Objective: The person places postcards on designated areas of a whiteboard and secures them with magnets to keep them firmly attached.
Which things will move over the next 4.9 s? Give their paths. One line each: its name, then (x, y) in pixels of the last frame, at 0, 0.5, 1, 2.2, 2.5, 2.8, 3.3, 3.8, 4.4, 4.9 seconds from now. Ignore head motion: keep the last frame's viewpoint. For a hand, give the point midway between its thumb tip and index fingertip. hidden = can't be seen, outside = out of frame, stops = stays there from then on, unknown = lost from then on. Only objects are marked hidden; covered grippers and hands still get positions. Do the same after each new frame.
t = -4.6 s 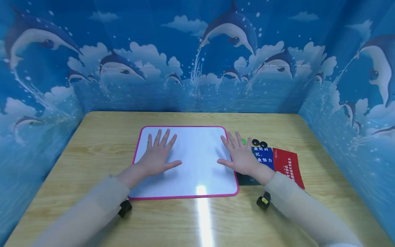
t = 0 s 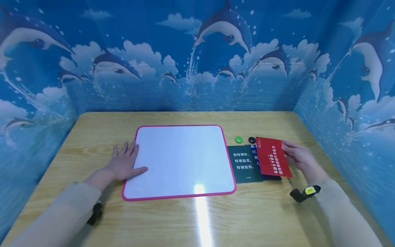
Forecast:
red postcard: hidden (248, 155) (225, 155) (215, 157) stops

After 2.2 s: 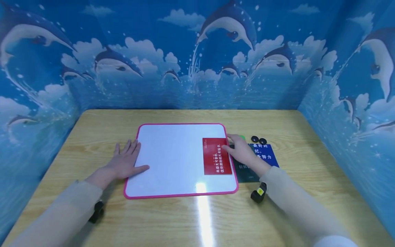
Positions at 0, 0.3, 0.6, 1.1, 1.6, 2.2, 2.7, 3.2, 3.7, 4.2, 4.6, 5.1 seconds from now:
right hand: (224, 140) (220, 153) (220, 159) (220, 159) (224, 153) unknown

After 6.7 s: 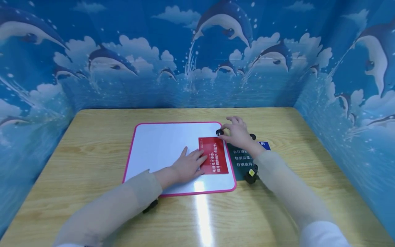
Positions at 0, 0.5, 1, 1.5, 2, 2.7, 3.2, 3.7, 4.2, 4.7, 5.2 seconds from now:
round black magnet: (220, 132) (214, 136) (212, 138) stops
right hand: (220, 133) (214, 136) (212, 138) (211, 140) (213, 137) (239, 141) (246, 148) (246, 151) stops

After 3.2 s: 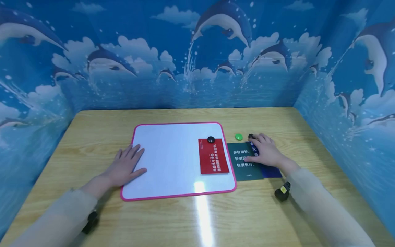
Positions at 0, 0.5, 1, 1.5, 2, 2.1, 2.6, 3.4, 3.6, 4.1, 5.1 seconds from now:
dark green postcard: (245, 161) (245, 161) (245, 161) (245, 161) (243, 159) (243, 158) (244, 157) (249, 157) (250, 156) (254, 156) (250, 149)
right hand: (246, 148) (246, 151) (246, 150) (246, 150) (243, 150) (244, 149) (247, 147) (254, 145) (256, 144) (261, 143) (258, 136)

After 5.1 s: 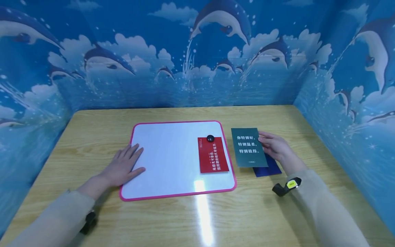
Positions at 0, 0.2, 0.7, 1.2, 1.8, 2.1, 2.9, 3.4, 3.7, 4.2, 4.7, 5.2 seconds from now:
dark green postcard: (249, 148) (241, 147) (216, 150) (195, 153) (185, 154) (186, 154) (187, 156) (186, 155) (184, 156) stops
right hand: (258, 135) (250, 134) (225, 134) (204, 137) (195, 139) (195, 138) (201, 133) (210, 130) (215, 130) (223, 128) (240, 128) (254, 131)

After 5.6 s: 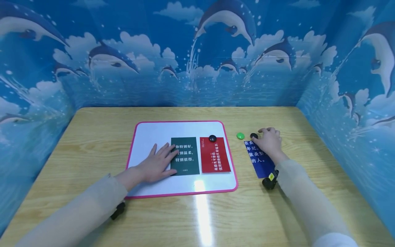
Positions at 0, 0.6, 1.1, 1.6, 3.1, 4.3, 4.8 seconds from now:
round black magnet: (254, 136) (254, 136) (249, 133) (231, 129) (184, 137) stops
left hand: (178, 161) (171, 157) (158, 155) (146, 152) (143, 154) unknown
right hand: (257, 135) (255, 135) (250, 133) (231, 129) (182, 137) (182, 139) (190, 136)

